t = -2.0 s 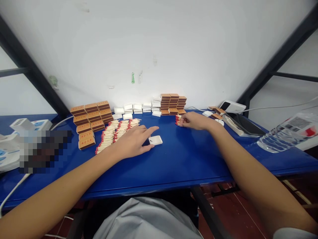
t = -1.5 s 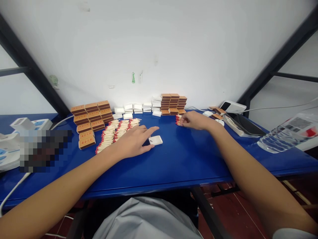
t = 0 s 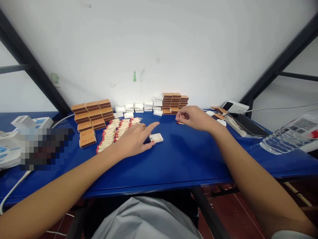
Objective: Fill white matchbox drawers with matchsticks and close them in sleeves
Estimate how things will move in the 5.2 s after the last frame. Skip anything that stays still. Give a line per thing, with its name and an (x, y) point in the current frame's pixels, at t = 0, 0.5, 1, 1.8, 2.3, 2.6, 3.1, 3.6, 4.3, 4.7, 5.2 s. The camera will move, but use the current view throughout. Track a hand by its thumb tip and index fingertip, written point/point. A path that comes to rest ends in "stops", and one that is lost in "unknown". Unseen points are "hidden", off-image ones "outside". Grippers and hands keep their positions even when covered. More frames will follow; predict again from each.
red-tipped wooden matchstick: hidden (182, 125) (173, 127) hidden hidden hidden hidden hidden hidden hidden hidden
right hand: (177, 119)/(178, 122) (183, 127)/(183, 127) (172, 128)/(174, 129) (164, 128)/(165, 129) (182, 125)/(182, 126) (181, 124)/(180, 124) (184, 124)/(185, 124) (185, 125)/(185, 125) (183, 127)/(184, 128) stops

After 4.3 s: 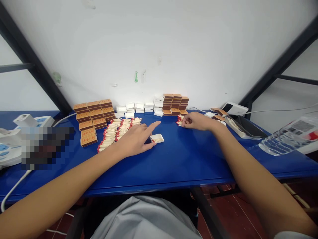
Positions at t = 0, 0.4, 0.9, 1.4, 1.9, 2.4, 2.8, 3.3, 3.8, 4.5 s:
red-tipped wooden matchstick: (181, 125) (181, 125) (181, 126) (168, 126) (157, 137) hidden hidden hidden hidden hidden
red-tipped wooden matchstick: hidden hidden hidden hidden hidden hidden hidden (181, 125) (181, 125) (156, 135)
right hand: (183, 127)/(185, 128) (183, 127)/(184, 128) (181, 127)/(184, 128) (168, 127)/(169, 128) (159, 137)/(160, 137) (184, 121)/(185, 123) (182, 125)/(182, 127) (184, 127)/(185, 127) (182, 127)/(184, 128) (156, 135)/(158, 137)

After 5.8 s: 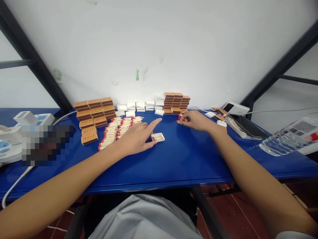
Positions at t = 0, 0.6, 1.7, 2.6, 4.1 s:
red-tipped wooden matchstick: (180, 123) (162, 128) hidden hidden hidden
red-tipped wooden matchstick: hidden hidden hidden (180, 122) (164, 127)
right hand: (180, 123)/(182, 126) (160, 128)/(162, 129) (189, 125)/(190, 126) (180, 123)/(182, 124) (162, 128)/(165, 130)

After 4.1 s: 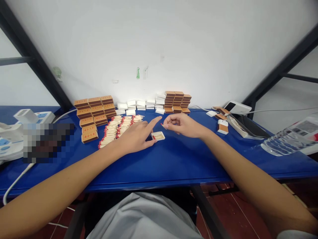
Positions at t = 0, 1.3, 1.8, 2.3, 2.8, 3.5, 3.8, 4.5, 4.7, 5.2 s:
right hand: (163, 126)/(165, 129) (180, 121)/(182, 124) (181, 122)/(183, 124) (182, 121)/(181, 123) (185, 120)/(184, 123) (183, 122)/(183, 124) (182, 123)/(183, 124) (180, 125)/(182, 125) stops

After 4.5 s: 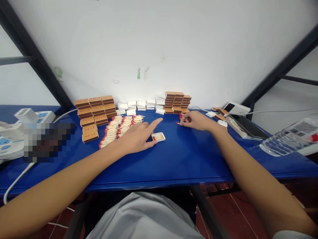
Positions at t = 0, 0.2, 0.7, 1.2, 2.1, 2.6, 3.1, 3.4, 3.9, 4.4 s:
red-tipped wooden matchstick: (180, 123) (180, 124) (180, 124) (180, 125) (158, 136) hidden hidden hidden hidden hidden
right hand: (180, 125)/(182, 126) (180, 125)/(182, 126) (179, 125)/(183, 126) (179, 128)/(184, 128) (160, 137)/(162, 137) (179, 123)/(183, 124) (187, 119)/(187, 121) (187, 121)/(185, 124) (181, 122)/(183, 123) (179, 122)/(183, 124)

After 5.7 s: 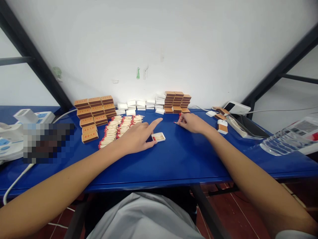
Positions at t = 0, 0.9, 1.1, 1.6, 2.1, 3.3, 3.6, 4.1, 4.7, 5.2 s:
red-tipped wooden matchstick: (177, 123) (158, 134) hidden hidden hidden hidden hidden hidden hidden hidden
red-tipped wooden matchstick: hidden hidden hidden hidden (184, 120) (180, 121) (161, 129) (159, 135) hidden hidden
right hand: (177, 124)/(180, 126) (159, 135)/(160, 136) (168, 124)/(170, 126) (185, 120)/(185, 122) (188, 120)/(187, 121) (180, 120)/(183, 123) (162, 129)/(166, 132) (163, 133)/(164, 135) (188, 120)/(189, 121) (189, 120)/(189, 122)

